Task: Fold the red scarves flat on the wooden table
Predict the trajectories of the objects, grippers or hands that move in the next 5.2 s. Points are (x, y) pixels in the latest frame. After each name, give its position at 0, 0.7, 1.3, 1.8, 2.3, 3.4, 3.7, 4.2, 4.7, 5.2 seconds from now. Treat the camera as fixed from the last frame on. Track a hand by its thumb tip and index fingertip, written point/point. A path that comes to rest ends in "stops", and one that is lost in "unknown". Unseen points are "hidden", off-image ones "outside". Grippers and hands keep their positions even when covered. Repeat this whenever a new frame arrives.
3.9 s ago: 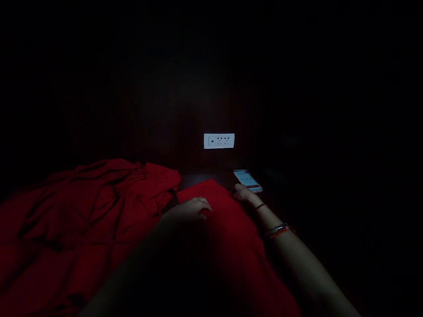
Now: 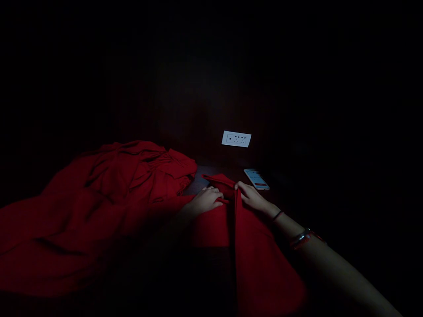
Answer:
red scarf with fringe: (241, 236) (236, 233) (233, 233) (233, 233) (238, 235) (225, 235) (211, 227) (198, 217) (224, 228) (220, 232)
left hand: (220, 202)/(222, 199) (209, 197)/(204, 188) (207, 205)/(206, 193) (216, 210)/(213, 198) (222, 187)/(223, 194) (225, 199)/(224, 198) (216, 197)/(213, 194) (215, 185)/(208, 180) (243, 187)/(244, 184) (198, 204)/(196, 193)
right hand: (239, 194)/(234, 192) (229, 196)/(220, 189) (225, 205)/(221, 193) (249, 199)/(248, 190) (248, 195)/(249, 179) (252, 208)/(243, 204) (234, 206)/(229, 200) (225, 186)/(226, 184) (257, 184)/(253, 186) (254, 204)/(253, 187)

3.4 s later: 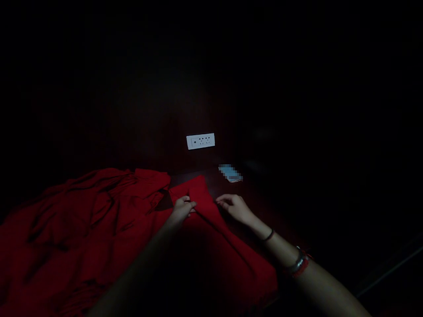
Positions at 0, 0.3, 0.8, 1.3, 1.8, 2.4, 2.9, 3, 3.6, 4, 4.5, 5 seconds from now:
red scarf with fringe: (208, 236) (194, 233) (178, 228) (209, 229) (210, 233) (219, 233) stops
left hand: (196, 203)/(194, 202) (184, 204)/(181, 201) (175, 194)/(171, 190) (210, 186)/(211, 183) (172, 215)/(170, 205) (188, 216)/(185, 205) (188, 202)/(182, 194) (189, 203)/(181, 194) (190, 201)/(184, 192) (188, 198)/(189, 191) (197, 188)/(194, 181) (200, 194)/(198, 185)
right hand: (221, 203)/(213, 201) (207, 206)/(201, 202) (193, 190)/(194, 188) (226, 178)/(223, 181) (228, 198)/(225, 181) (202, 220)/(199, 208) (198, 217)/(196, 203) (198, 217)/(197, 204) (200, 214)/(198, 201) (202, 208)/(199, 199) (206, 192)/(207, 185) (208, 205)/(207, 195)

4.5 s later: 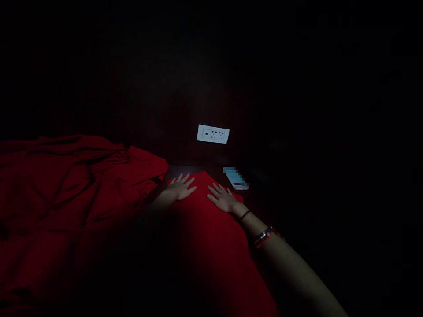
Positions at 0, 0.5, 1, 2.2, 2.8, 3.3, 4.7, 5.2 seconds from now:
red scarf with fringe: (208, 233) (208, 233) (208, 233) (208, 233) (208, 233) (202, 244) (198, 248) (193, 247)
left hand: (197, 187)/(195, 178) (200, 195)/(198, 183) (177, 210)/(176, 196) (162, 228)/(159, 207) (159, 227)/(157, 204) (147, 213)/(144, 207) (173, 222)/(175, 220) (102, 219)/(97, 225)
right hand: (207, 195)/(208, 186) (209, 212)/(209, 198) (204, 224)/(203, 205) (176, 231)/(179, 210) (178, 228)/(181, 204) (177, 230)/(179, 210) (173, 221)/(168, 214) (182, 211)/(179, 210)

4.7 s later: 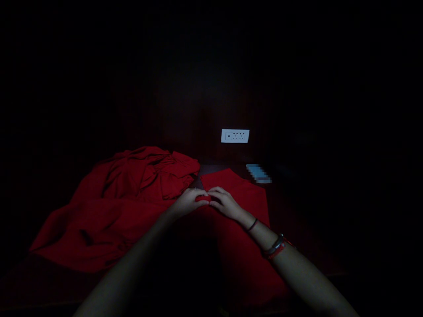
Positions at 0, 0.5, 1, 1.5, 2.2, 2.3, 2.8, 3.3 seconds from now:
red scarf with fringe: (228, 233) (225, 232) (227, 232) (223, 225) (227, 223) (230, 223) (233, 225) (238, 226)
left hand: (209, 201)/(210, 201) (167, 197)/(164, 201) (203, 193)/(204, 195) (190, 196)/(186, 199) (187, 200)/(185, 200) (188, 194)/(184, 197) (200, 198)/(196, 199) (204, 197)/(204, 199)
right hand: (209, 202)/(205, 196) (214, 196)/(212, 196) (203, 208)/(202, 200) (235, 177)/(232, 180) (240, 178)/(237, 173) (249, 175)/(248, 168) (230, 187)/(224, 185) (231, 193)/(227, 181)

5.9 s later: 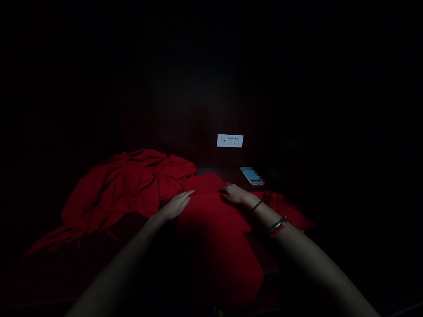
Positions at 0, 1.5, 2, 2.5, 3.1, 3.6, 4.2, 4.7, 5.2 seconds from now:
red scarf with fringe: hidden (224, 226) (223, 231) (222, 231) (222, 232) (209, 228) (191, 221) (211, 229) (211, 229)
left hand: (191, 198)/(195, 192) (199, 224)/(202, 199) (196, 227)/(197, 206) (201, 240)/(201, 211) (198, 237)/(200, 215) (202, 232)/(206, 215) (128, 195)/(116, 183) (186, 212)/(185, 199) (193, 218)/(188, 201)

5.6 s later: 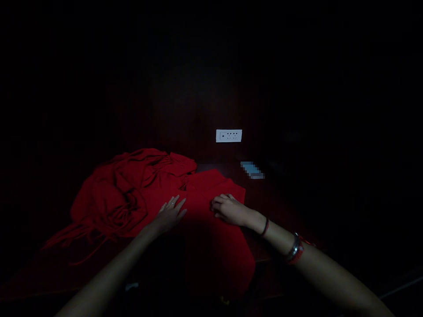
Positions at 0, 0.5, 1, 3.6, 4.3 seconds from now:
left hand: (185, 211)/(185, 202) (185, 212)/(185, 201) (187, 209)/(187, 200) (191, 208)/(193, 199) (193, 211)/(198, 201)
right hand: (216, 217)/(214, 214) (217, 199)/(216, 199) unknown

